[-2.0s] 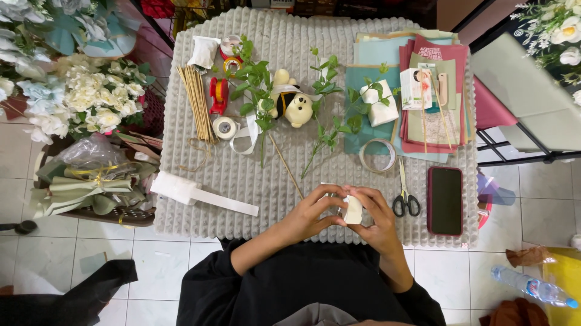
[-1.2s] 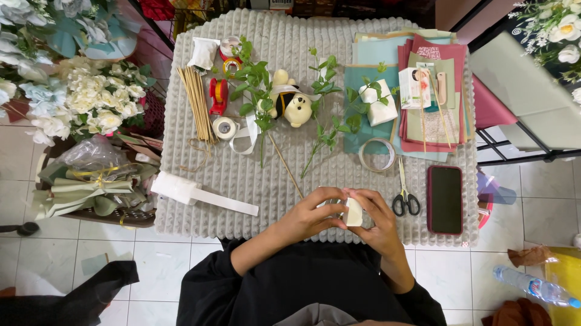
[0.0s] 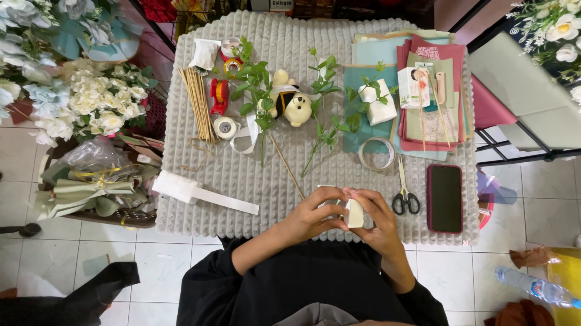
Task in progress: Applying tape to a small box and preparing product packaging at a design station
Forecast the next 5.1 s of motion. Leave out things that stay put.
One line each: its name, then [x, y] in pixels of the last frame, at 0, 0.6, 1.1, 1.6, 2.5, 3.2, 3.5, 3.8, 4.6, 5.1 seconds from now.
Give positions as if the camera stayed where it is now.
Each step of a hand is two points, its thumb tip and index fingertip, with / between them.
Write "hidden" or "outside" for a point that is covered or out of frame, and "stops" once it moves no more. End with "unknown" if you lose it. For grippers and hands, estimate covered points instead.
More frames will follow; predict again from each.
small white and green box: [353, 213] [353, 213] [353, 215] [353, 217] [345, 185] [351, 183] [357, 191] [356, 187] stops
left hand: [347, 228]/[345, 211] [346, 229]/[341, 216] [346, 230]/[345, 214] [346, 231]/[345, 215] [342, 197]/[337, 184] [349, 195]/[344, 181] [355, 203]/[349, 190] [353, 200]/[351, 186] stops
right hand: [343, 222]/[351, 195] [342, 224]/[351, 196] [342, 225]/[349, 197] [342, 227]/[350, 198] [333, 199]/[340, 169] [339, 197]/[343, 167] [346, 205]/[351, 173] [343, 202]/[348, 170] [341, 199]/[346, 169] [338, 202]/[344, 172]

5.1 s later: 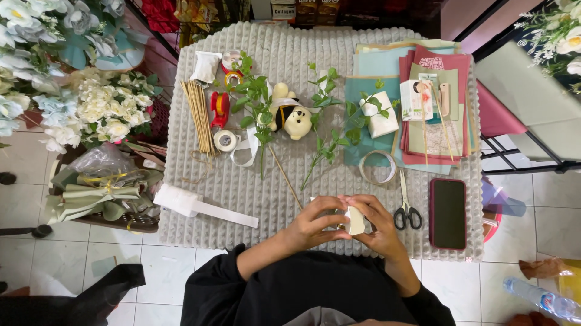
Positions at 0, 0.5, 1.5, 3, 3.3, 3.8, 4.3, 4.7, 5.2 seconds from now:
left hand: [351, 234]/[347, 219] [351, 239]/[346, 224] [348, 235]/[344, 221] [349, 238]/[345, 224] [349, 237]/[346, 224] [346, 242]/[345, 225] [340, 222]/[339, 219] [339, 217]/[339, 217] [343, 222]/[337, 220]

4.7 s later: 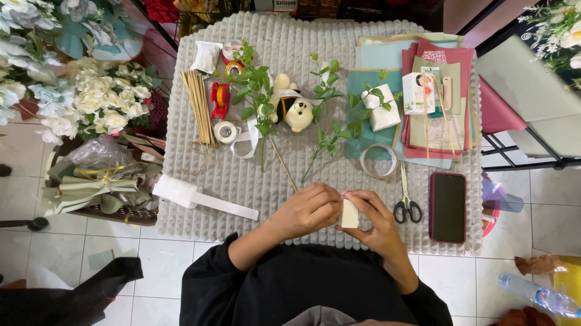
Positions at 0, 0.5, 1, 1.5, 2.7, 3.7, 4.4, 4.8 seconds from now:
small white and green box: [350, 214] [349, 215] [339, 196] [332, 178] [330, 184] [338, 182] stops
wooden skewer: [285, 168] [285, 168] [285, 168] [285, 168] [342, 201] [351, 207] stops
left hand: [341, 206]/[340, 207] [344, 212]/[338, 210] [263, 215]/[260, 204] [140, 260]/[137, 264] [329, 183]/[327, 180] [335, 194]/[328, 175] [334, 194]/[333, 172] [335, 193]/[334, 173]
right hand: [334, 224]/[344, 194] [336, 225]/[344, 195] [340, 212]/[359, 183] [348, 202]/[356, 192] [350, 208]/[344, 197] [359, 219]/[352, 215] [356, 221]/[352, 217] [356, 223]/[352, 219]

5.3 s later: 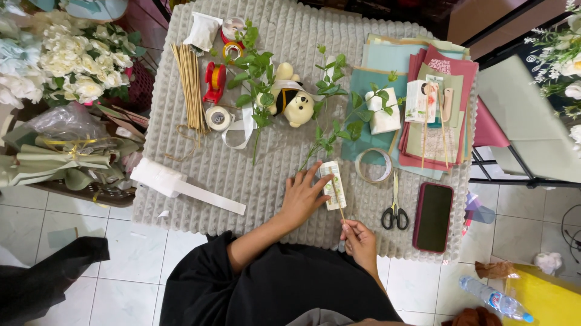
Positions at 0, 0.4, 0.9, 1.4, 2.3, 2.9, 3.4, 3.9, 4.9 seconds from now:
small white and green box: [332, 185] [332, 185] [332, 185] [331, 184] [333, 185] [333, 187] [335, 187] [338, 193] [340, 201]
wooden skewer: [341, 212] [340, 212] [340, 212] [339, 213] [338, 212] [338, 212] [340, 217] [346, 230] [346, 230]
clear tape roll: [373, 165] [373, 165] [373, 165] [373, 165] [373, 165] [373, 165] [373, 165] [371, 170] [364, 190]
left hand: [328, 196]/[330, 176] [328, 196]/[330, 176] [328, 195]/[330, 175] [328, 198]/[330, 176] [329, 197]/[330, 176] [335, 198]/[332, 179] [340, 208]/[333, 179] [348, 207]/[341, 172] [357, 191]/[354, 180]
right hand: [345, 226]/[341, 222] [344, 227]/[340, 222] [344, 227]/[340, 221] [341, 226]/[338, 221] [342, 225]/[338, 221] [339, 216]/[335, 219] [339, 215]/[335, 218] [368, 187]/[368, 183] [375, 200]/[376, 193]

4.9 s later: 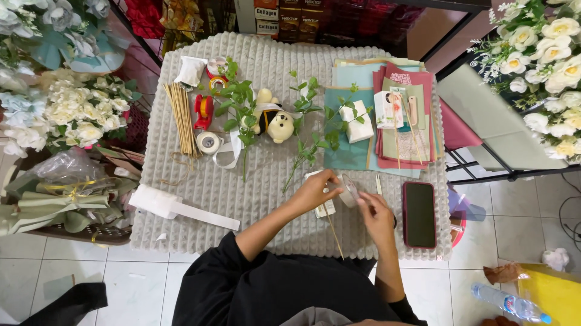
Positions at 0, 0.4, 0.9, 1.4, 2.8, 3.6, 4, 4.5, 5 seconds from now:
clear tape roll: [348, 191] [354, 177] [353, 178] [355, 172] [355, 179] [367, 176] stops
black-handled scissors: [380, 195] [381, 211] [347, 226] [345, 216] [367, 231] [360, 219] stops
left hand: [340, 192]/[336, 182] [340, 179]/[336, 175] [339, 175]/[338, 177] [339, 175]/[338, 177] [340, 175]/[338, 178] [332, 173]/[332, 170] [335, 187]/[335, 182] [323, 180]/[325, 173] [320, 181]/[317, 181]
right hand: [358, 199]/[359, 193] [378, 221]/[387, 221] [353, 231]/[339, 238] [345, 225]/[336, 230] [366, 246]/[370, 230] [355, 188]/[360, 188] [337, 186]/[338, 180] [333, 181]/[330, 180] [329, 179]/[326, 171]

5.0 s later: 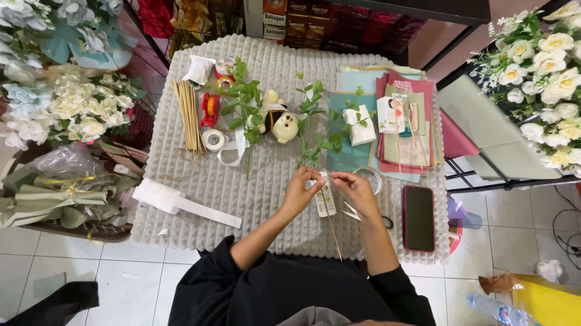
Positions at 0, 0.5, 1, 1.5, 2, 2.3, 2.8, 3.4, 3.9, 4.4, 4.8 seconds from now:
left hand: [324, 182]/[321, 181] [313, 186]/[312, 179] [315, 192]/[313, 182] [315, 191]/[316, 182] [314, 191]/[316, 181] [315, 191]/[317, 180] [315, 191]/[317, 181] [314, 194]/[319, 187] [316, 196]/[318, 190] [317, 195]/[316, 194] [345, 193]/[344, 181]
right hand: [333, 180]/[331, 172] [327, 179]/[327, 179] [322, 180]/[323, 179] [322, 179]/[323, 179] [320, 179]/[322, 180] [319, 179]/[324, 179] [321, 175]/[331, 174] [323, 185]/[328, 176] [324, 188]/[319, 176] [363, 204]/[364, 191] [365, 200]/[363, 193]

